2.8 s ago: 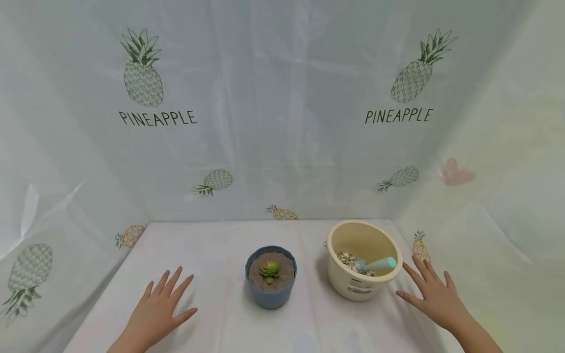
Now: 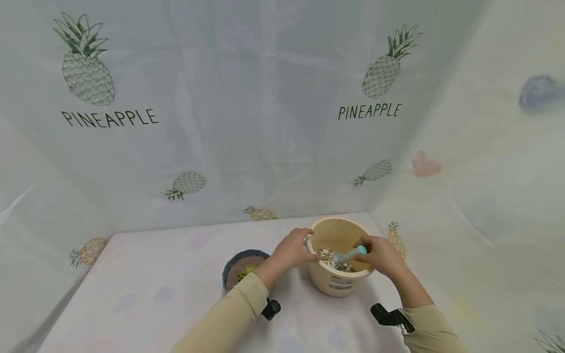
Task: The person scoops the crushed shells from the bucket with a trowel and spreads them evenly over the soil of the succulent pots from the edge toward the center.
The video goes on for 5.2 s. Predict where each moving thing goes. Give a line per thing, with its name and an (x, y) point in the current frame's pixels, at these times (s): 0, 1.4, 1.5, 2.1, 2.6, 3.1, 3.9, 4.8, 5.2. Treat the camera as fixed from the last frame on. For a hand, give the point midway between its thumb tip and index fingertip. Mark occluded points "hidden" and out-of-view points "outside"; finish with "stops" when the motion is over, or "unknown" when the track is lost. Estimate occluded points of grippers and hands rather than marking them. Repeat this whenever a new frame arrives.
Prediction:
light blue trowel: (350, 256) (353, 245) (354, 246) (350, 244) (342, 244) (339, 249) (346, 253) (353, 255) (353, 255)
right hand: (357, 258) (370, 245) (371, 244) (362, 241) (350, 244) (351, 250) (364, 253) (378, 252) (380, 252)

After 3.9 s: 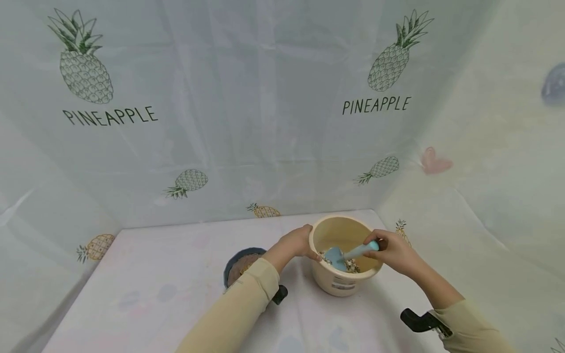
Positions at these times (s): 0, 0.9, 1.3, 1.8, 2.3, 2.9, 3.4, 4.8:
light blue trowel: (350, 254) (357, 256) (357, 255) (360, 251) (364, 242) (343, 231) (312, 237) (258, 261)
left hand: (321, 249) (323, 249) (318, 246) (295, 242) (257, 254) (232, 271) (229, 278) (227, 279)
right hand: (368, 254) (383, 253) (386, 253) (389, 252) (396, 241) (376, 228) (341, 231) (278, 248)

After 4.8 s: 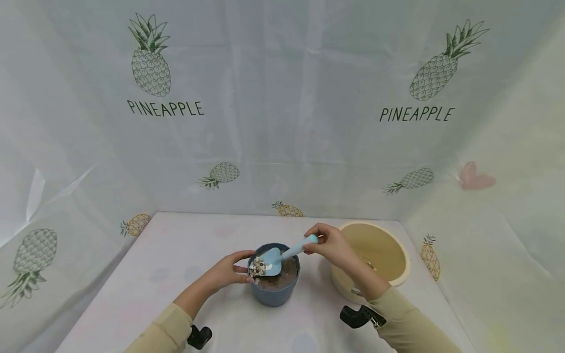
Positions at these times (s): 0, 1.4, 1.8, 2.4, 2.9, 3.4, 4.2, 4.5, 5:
light blue trowel: (285, 255) (282, 253) (283, 250) (284, 249) (285, 251) (282, 251) (309, 250) (335, 246) (375, 240)
left hand: (254, 270) (254, 271) (254, 270) (254, 270) (254, 270) (254, 270) (261, 258) (301, 262) (339, 266)
right hand: (306, 245) (301, 241) (301, 239) (302, 239) (299, 243) (296, 244) (332, 249) (362, 247) (410, 245)

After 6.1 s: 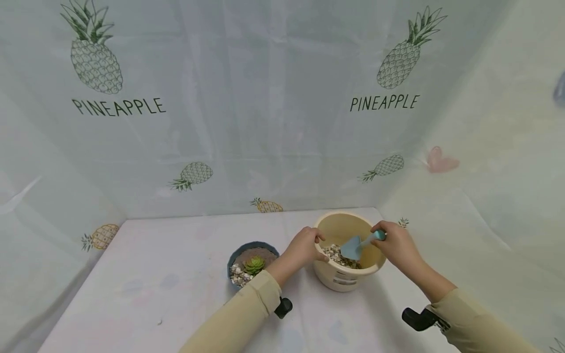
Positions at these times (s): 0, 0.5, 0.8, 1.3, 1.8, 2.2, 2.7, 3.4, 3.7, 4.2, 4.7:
light blue trowel: (362, 244) (354, 244) (349, 243) (348, 246) (350, 249) (355, 252) (363, 252) (364, 249) (364, 246) (364, 236) (347, 233)
left hand: (329, 253) (327, 249) (326, 252) (325, 251) (326, 250) (326, 251) (327, 251) (325, 253) (320, 246) (299, 237) (260, 243)
right hand: (376, 240) (366, 242) (362, 244) (362, 246) (369, 249) (377, 249) (388, 246) (395, 242) (396, 240) (397, 233) (379, 228)

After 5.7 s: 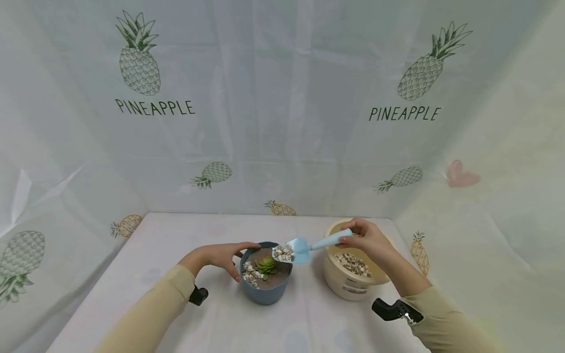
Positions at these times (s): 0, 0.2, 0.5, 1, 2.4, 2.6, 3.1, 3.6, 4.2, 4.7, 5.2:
light blue trowel: (314, 246) (307, 248) (302, 248) (297, 249) (296, 251) (296, 252) (291, 252) (288, 253) (284, 250) (281, 246) (281, 243)
left hand: (251, 266) (253, 266) (253, 264) (251, 265) (261, 273) stops
right hand: (343, 238) (335, 239) (329, 238) (323, 239) (322, 243) (321, 243) (315, 243) (309, 246) (299, 238) (295, 231) (296, 228)

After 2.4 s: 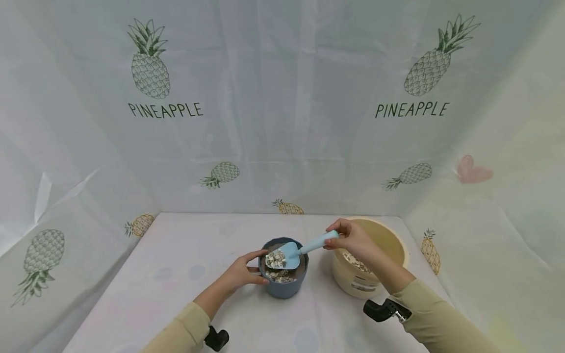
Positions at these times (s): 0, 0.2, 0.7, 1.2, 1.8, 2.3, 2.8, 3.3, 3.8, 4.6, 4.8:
light blue trowel: (304, 249) (303, 250) (298, 250) (295, 251) (291, 247) (288, 244) (288, 240) (293, 236) (292, 241) (292, 237) (292, 235)
right hand: (329, 240) (328, 241) (322, 240) (316, 244) (305, 235) (301, 229) (303, 225) (311, 225) (310, 230) (310, 225) (310, 223)

